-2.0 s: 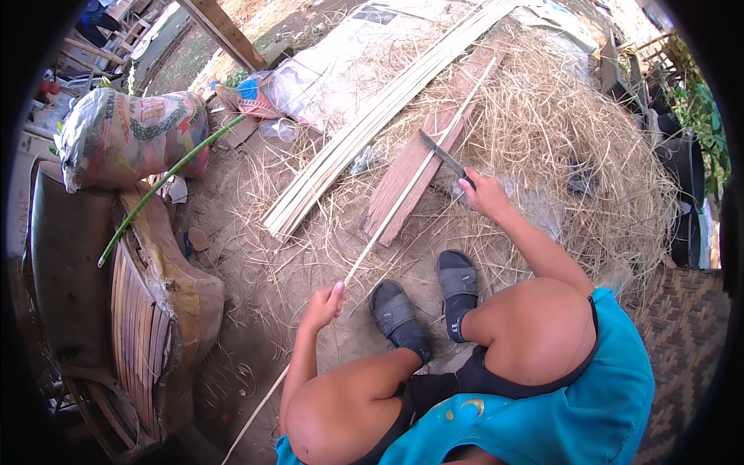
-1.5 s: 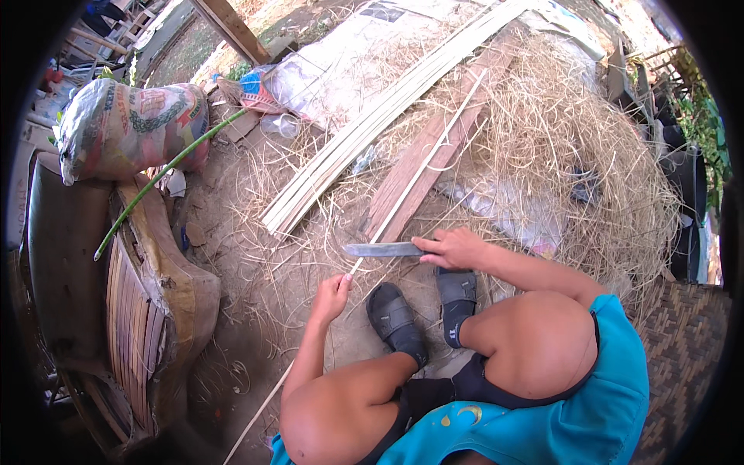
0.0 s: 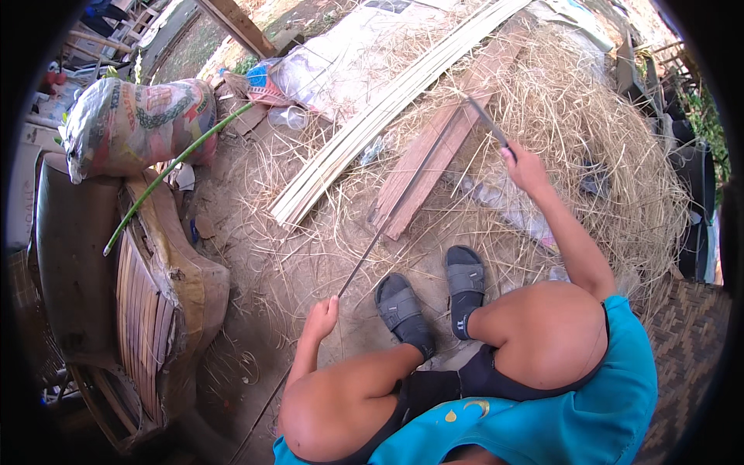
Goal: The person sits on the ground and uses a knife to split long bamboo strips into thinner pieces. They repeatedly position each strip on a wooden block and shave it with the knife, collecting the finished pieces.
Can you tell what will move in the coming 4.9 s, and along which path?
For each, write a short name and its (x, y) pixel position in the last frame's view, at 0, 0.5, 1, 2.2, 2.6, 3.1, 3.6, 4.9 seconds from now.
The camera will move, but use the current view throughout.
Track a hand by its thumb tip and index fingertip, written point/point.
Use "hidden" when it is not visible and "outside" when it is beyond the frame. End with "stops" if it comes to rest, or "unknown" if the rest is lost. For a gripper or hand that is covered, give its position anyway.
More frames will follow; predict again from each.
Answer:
knife with black handle: (492, 127) (522, 119) (407, 212) (461, 161) (519, 130) (430, 198) (398, 242) (462, 177)
thin bamboo strip: (344, 288) (363, 265) (368, 260) (339, 290) (356, 278) (358, 275) (352, 269) hidden
left hand: (340, 294)/(337, 304) (360, 273)/(352, 281) (367, 260)/(362, 278) (337, 297)/(334, 310) (366, 267)/(359, 274) (365, 266)/(361, 277) (366, 254)/(359, 260) (340, 133)/(340, 134)
right hand: (508, 155)/(511, 153) (515, 147)/(521, 146) (439, 225)/(439, 203) (485, 183)/(487, 167) (512, 152)/(516, 153) (456, 213)/(456, 197) (439, 246)/(439, 227) (478, 204)/(482, 191)

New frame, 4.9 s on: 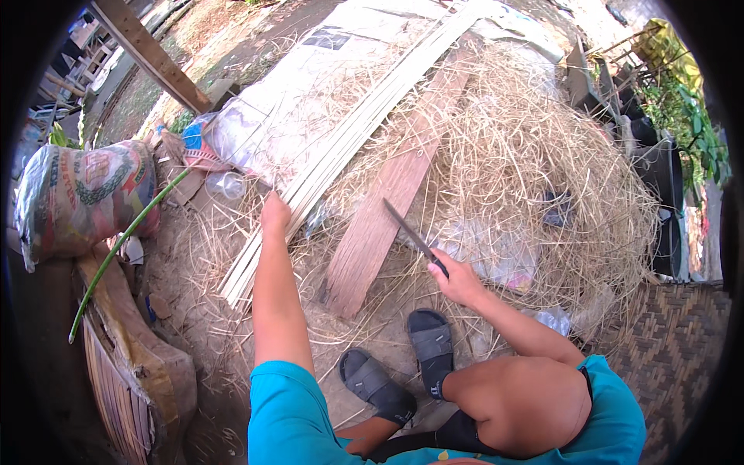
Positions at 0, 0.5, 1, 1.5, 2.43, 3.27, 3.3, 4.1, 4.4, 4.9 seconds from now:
knife with black handle: (416, 238) (433, 273) (371, 303) (352, 353) (385, 233) (365, 304) (366, 289) (418, 217) (397, 238) (456, 171)
bamboo strip with dark side: (285, 198) (255, 120) (427, 169) (423, 169) (415, 175) (417, 180) (416, 180) (415, 181) (404, 203) (402, 202)
left hand: (283, 196)/(284, 196) (257, 129)/(248, 137) (421, 180)/(419, 184) (418, 175)/(421, 175) (423, 170)/(422, 178) (430, 170)/(421, 183) (428, 169)/(419, 183) (329, 312)/(324, 320) (321, 324)/(327, 336) (326, 328)/(321, 332)
right hand: (435, 267)/(438, 250) (424, 296)/(430, 276) (409, 332)/(401, 330) (405, 349)/(394, 333) (394, 302)/(392, 281) (409, 329)/(403, 309) (406, 325)/(401, 307) (447, 254)/(443, 229) (425, 270)/(423, 254) (452, 216)/(455, 208)

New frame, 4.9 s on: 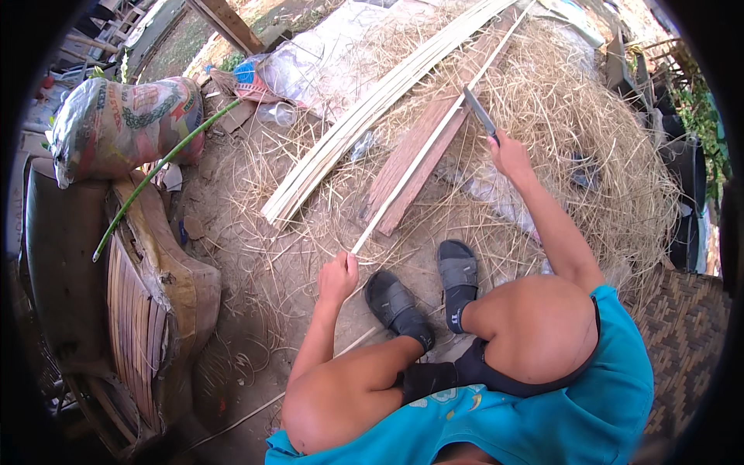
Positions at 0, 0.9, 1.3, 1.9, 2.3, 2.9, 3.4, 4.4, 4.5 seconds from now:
knife with black handle: (482, 116) (436, 158) (467, 126) (493, 125) (478, 127) (413, 202) (475, 120) (440, 161) (442, 150)
bamboo strip with dark side: (432, 139) (425, 158) (415, 169) (385, 196) (405, 194) (406, 181) (390, 197) (383, 212) (387, 202)
left hand: (354, 254)/(347, 259) (353, 256)/(350, 267) (347, 270)/(343, 282) (319, 290)/(318, 306) (346, 270)/(336, 278) (345, 258)/(341, 273) (321, 288)/(317, 304) (310, 288)/(311, 307) (318, 280)/(318, 299)
right hand: (478, 156)/(481, 151) (465, 180)/(467, 172) (482, 159)/(484, 155) (488, 158)/(490, 150) (474, 164)/(476, 155) (448, 211)/(446, 195) (487, 145)/(490, 138) (455, 179)/(456, 165) (454, 178)/(455, 164)

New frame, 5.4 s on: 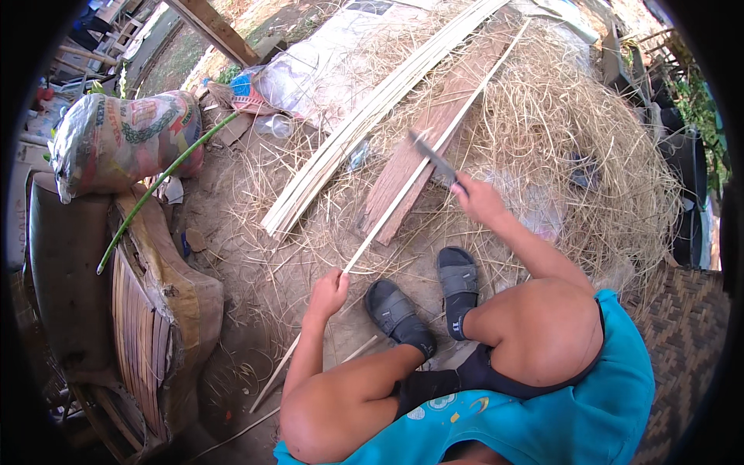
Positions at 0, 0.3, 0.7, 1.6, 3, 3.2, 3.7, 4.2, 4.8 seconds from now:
knife with black handle: (438, 160) (518, 116) (435, 169) (514, 112) (425, 175) (457, 151) (457, 137) (430, 167) (481, 124)
bamboo strip with dark side: (388, 213) (374, 238) (373, 227) (368, 240) (370, 247) (365, 251) (355, 256) (361, 259) (342, 270)
left hand: (343, 278)/(339, 281) (341, 280)/(335, 286) (341, 275)/(337, 288) (346, 279)/(341, 288) (357, 256)/(361, 269) (343, 271)/(346, 283) (341, 273)/(340, 282) (347, 285)/(341, 291) (326, 301)/(318, 306)
right hand: (460, 185)/(461, 174) (512, 139)/(515, 140) (445, 204)/(445, 191) (502, 143)/(504, 142) (452, 193)/(452, 180) (463, 192)/(461, 173) (475, 163)/(475, 155) (455, 188)/(455, 177) (482, 153)/(484, 145)

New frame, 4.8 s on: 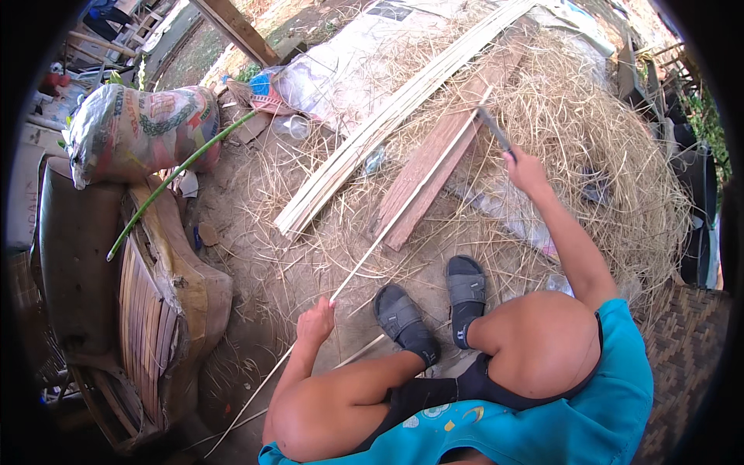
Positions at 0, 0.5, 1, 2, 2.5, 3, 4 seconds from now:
knife with black handle: (498, 134) (446, 179) (536, 120) (469, 157) (395, 243) (454, 169) (483, 146)
bamboo strip with dark side: (353, 272) (361, 264) (346, 291) (360, 279) (360, 277) (353, 283) (342, 300)
left hand: (336, 302)/(328, 306) (343, 287)/(339, 300) (319, 323)/(318, 333) (358, 282)/(353, 291) (368, 257)/(364, 273) (356, 273)/(352, 293) (367, 270)/(365, 281)
right hand: (498, 163)/(499, 155) (461, 205)/(464, 190) (531, 139)/(537, 136) (491, 179)/(493, 170) (445, 218)/(444, 200) (459, 205)/(462, 193) (496, 177)/(499, 172)

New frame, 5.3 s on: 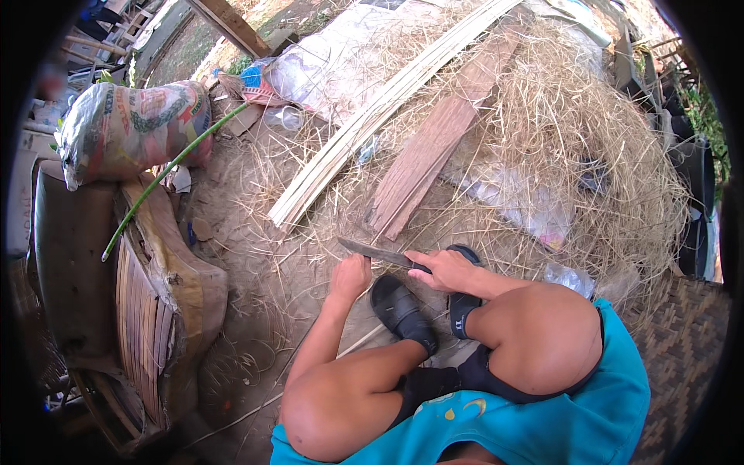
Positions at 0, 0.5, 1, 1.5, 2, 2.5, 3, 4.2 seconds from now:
knife with black handle: (385, 256) (434, 182) (403, 234) (450, 167) (452, 165) (437, 186) (432, 186) (465, 169)
bamboo strip with dark side: (344, 293) (351, 287) (343, 284) (328, 291) (326, 294) (334, 292) (332, 300) (303, 331)
left hand: (369, 256)/(361, 264) (370, 253)/(366, 266) (368, 249)/(366, 270) (357, 259)/(352, 278) (351, 261)/(345, 280) (356, 261)/(355, 278) (358, 226)/(361, 227) (316, 328)/(308, 331)
right hand: (418, 268)/(413, 247) (461, 207)/(461, 194) (452, 214)/(453, 200) (464, 196)/(467, 180) (467, 195)/(469, 180) (462, 200)/(465, 183) (451, 213)/(453, 194) (478, 198)/(482, 182)

